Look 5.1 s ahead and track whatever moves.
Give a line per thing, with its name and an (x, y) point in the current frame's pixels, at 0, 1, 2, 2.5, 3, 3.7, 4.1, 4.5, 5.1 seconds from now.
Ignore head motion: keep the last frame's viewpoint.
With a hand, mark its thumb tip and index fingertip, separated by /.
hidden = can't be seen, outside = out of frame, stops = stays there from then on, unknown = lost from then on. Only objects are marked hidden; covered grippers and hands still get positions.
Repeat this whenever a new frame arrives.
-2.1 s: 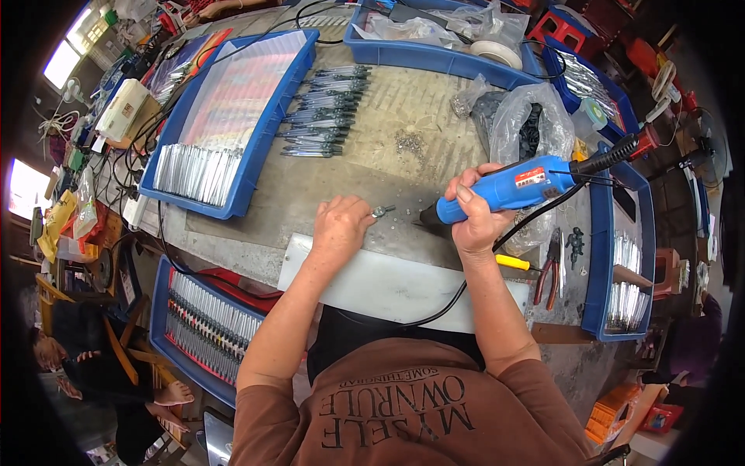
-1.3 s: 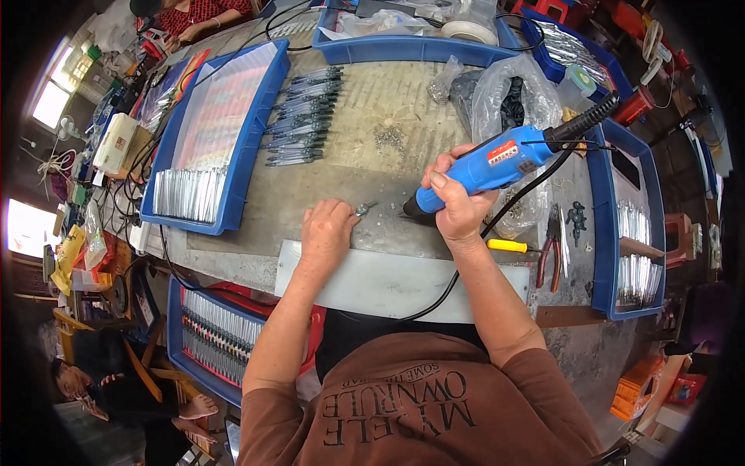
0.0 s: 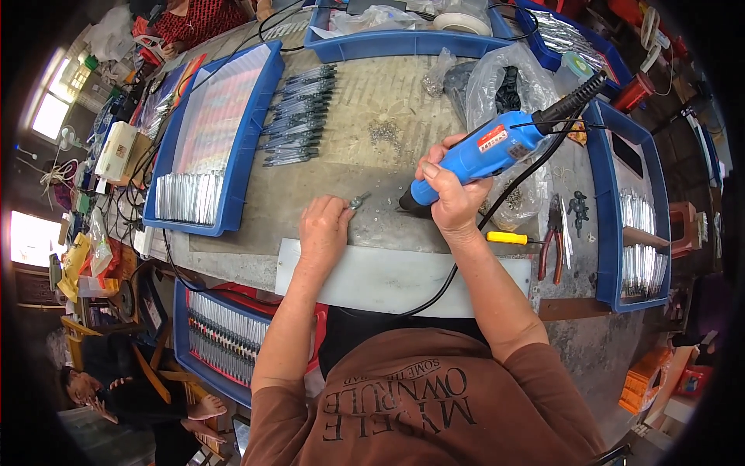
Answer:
blue electric screwdriver: (484, 154) (440, 132) (366, 110) (357, 116) (488, 149) (498, 151) stops
silver drawing compass with dark head: (350, 206) (352, 204) (353, 205) (351, 204) (323, 199) (278, 209) stops
silver drawing compass with dark head: (289, 161) (289, 161) (289, 161) (289, 161) (289, 161) (289, 161) (301, 158) (299, 159) (343, 204)
left hand: (350, 211)/(345, 208) (357, 209)/(350, 207) (361, 210)/(357, 209) (361, 208)/(358, 207) (332, 204)/(329, 199) (303, 161)/(301, 150) (303, 159)/(302, 151) (302, 157)/(301, 148) (348, 210)/(348, 199)
right hand: (430, 167)/(446, 138) (388, 155)/(404, 123) (332, 150)/(343, 124) (329, 155)/(338, 128) (438, 154)/(459, 124) (459, 156)/(471, 132) stops

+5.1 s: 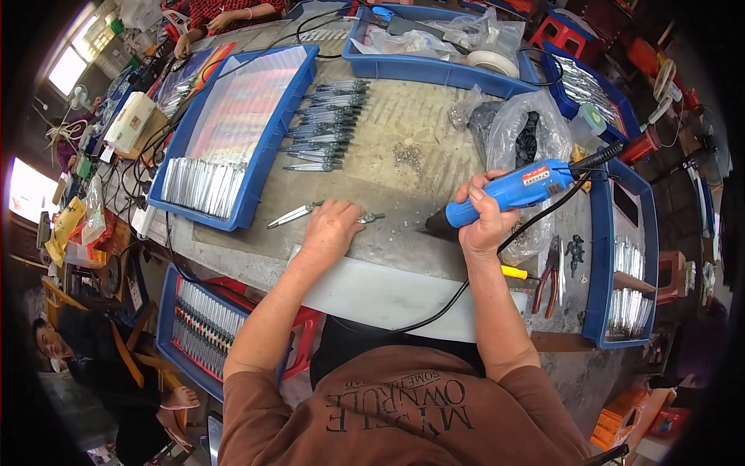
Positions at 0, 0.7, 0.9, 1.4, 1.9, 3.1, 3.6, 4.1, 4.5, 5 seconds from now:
blue electric screwdriver: (514, 191) (514, 186) (514, 188) (503, 184) (473, 178) (459, 187) (494, 193) (496, 197) (491, 197) (478, 187)
silver drawing compass with dark head: (361, 219) (386, 231) (386, 230) (386, 229) (383, 229) (384, 229) (382, 242) stops
left hand: (360, 225)/(362, 215) (382, 238)/(382, 228) (380, 235)/(377, 228) (384, 234)/(381, 229) (388, 234)/(385, 228) (386, 234)/(388, 228) (383, 245)/(383, 237) stops
right hand: (478, 189)/(491, 172) (475, 188)/(489, 170) (474, 188)/(488, 169) (454, 189)/(472, 164) (419, 191)/(439, 163) (393, 204)/(414, 169) (438, 200)/(459, 171) (442, 203)/(461, 173) (440, 203)/(459, 174) (427, 197)/(446, 169)

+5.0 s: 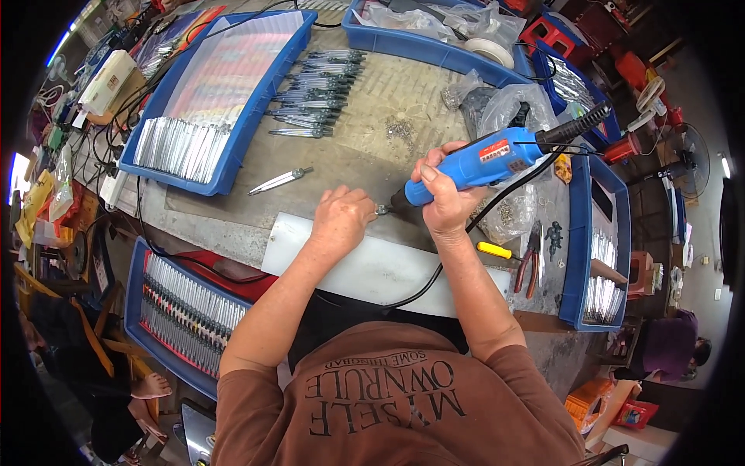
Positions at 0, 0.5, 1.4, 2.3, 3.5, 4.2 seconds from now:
blue electric screwdriver: (480, 163) (471, 160) (451, 166) (517, 179) (522, 180) (523, 179)
silver drawing compass with dark head: (377, 211) (377, 211) (380, 210) (281, 164) (272, 171) (272, 171)
silver drawing compass with dark head: (299, 133) (299, 133) (299, 133) (299, 133) (364, 167) (385, 195)
left hand: (373, 216)/(370, 211) (373, 217)/(372, 210) (370, 214)/(373, 213) (280, 165)/(277, 161) (348, 170)/(351, 164) (364, 203)/(373, 192)
right hand: (430, 168)/(448, 144) (422, 166)/(440, 142) (389, 176)/(411, 147) (484, 171)/(497, 156) (492, 169)/(503, 158) (491, 170)/(501, 157)

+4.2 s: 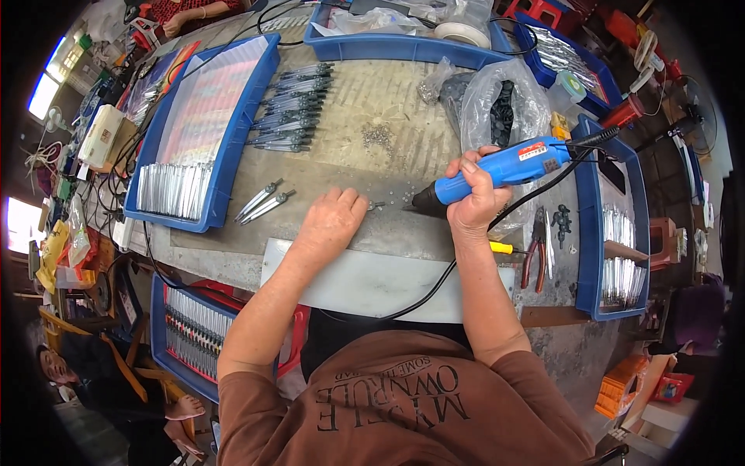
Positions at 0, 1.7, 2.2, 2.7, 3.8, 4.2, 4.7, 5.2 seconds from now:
blue electric screwdriver: (509, 168) (503, 166) (503, 165) (502, 165) (445, 146) (409, 132) (417, 152) (490, 164)
silver drawing compass with dark head: (368, 206) (367, 223) (357, 211) (358, 210) (362, 211) (362, 209) (363, 208) (375, 218)
left hand: (352, 217)/(358, 205) (363, 229)/(359, 223) (354, 218)/(351, 212) (358, 217)/(352, 215) (363, 219)/(359, 217) (363, 218)/(359, 216) (361, 217)/(359, 219) (370, 225)/(369, 223)
right hand: (470, 164)/(483, 147) (466, 163)/(480, 146) (467, 162)/(481, 146) (464, 162)/(477, 146) (391, 160)/(410, 133) (357, 163)/(371, 134) (359, 176)/(375, 140) (435, 167)/(455, 141)

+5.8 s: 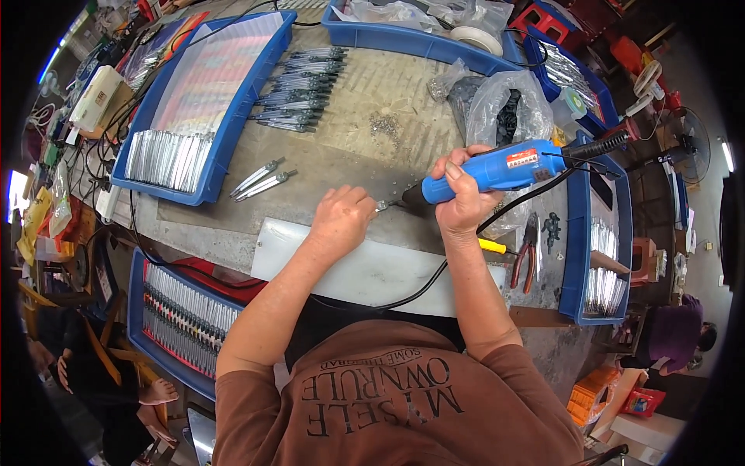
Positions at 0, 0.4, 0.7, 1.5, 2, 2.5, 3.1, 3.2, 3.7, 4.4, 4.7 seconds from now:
blue electric screwdriver: (501, 170) (497, 167) (480, 159) (421, 120) (489, 174) (507, 172) stops
silver drawing compass with dark head: (380, 206) (379, 206) (380, 206) (381, 205) (378, 205) (307, 191) (266, 198) stops
left hand: (371, 214)/(370, 209) (370, 215)/(370, 208) (374, 214)/(370, 211) (374, 215)/(372, 214) (369, 212)/(369, 208) (308, 197)/(305, 187) (276, 148)/(273, 139) (276, 131)/(274, 121) (271, 120)/(281, 112) (281, 125)/(288, 117) (285, 131)/(288, 124)
right hand: (454, 166)/(473, 145) (450, 165)/(468, 144) (427, 164)/(448, 139) (378, 149)/(392, 129) (428, 171)/(466, 139) (473, 166)/(485, 148) stops

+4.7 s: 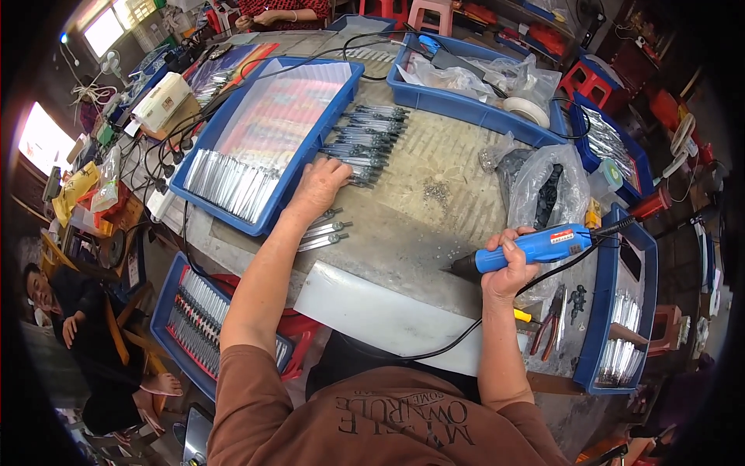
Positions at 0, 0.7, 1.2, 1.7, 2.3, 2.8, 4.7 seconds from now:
blue electric screwdriver: (538, 247) (538, 246) (543, 247) (544, 247) (545, 246) (545, 247) (501, 198)
silver drawing compass with dark head: (354, 182) (353, 183) (418, 239) (413, 246) (415, 238) stops
left hand: (344, 181)/(348, 175) (339, 182)/(345, 178) (393, 245)/(396, 243) (401, 251)/(403, 240) (400, 242)/(400, 235) (404, 242)/(401, 233) (413, 243)/(409, 239)
right hand: (510, 241)/(523, 225) (509, 241)/(520, 225) (516, 238)/(526, 224) (516, 239)/(529, 226) (517, 237)/(530, 226) (516, 236)/(529, 225) (458, 200)/(475, 183)

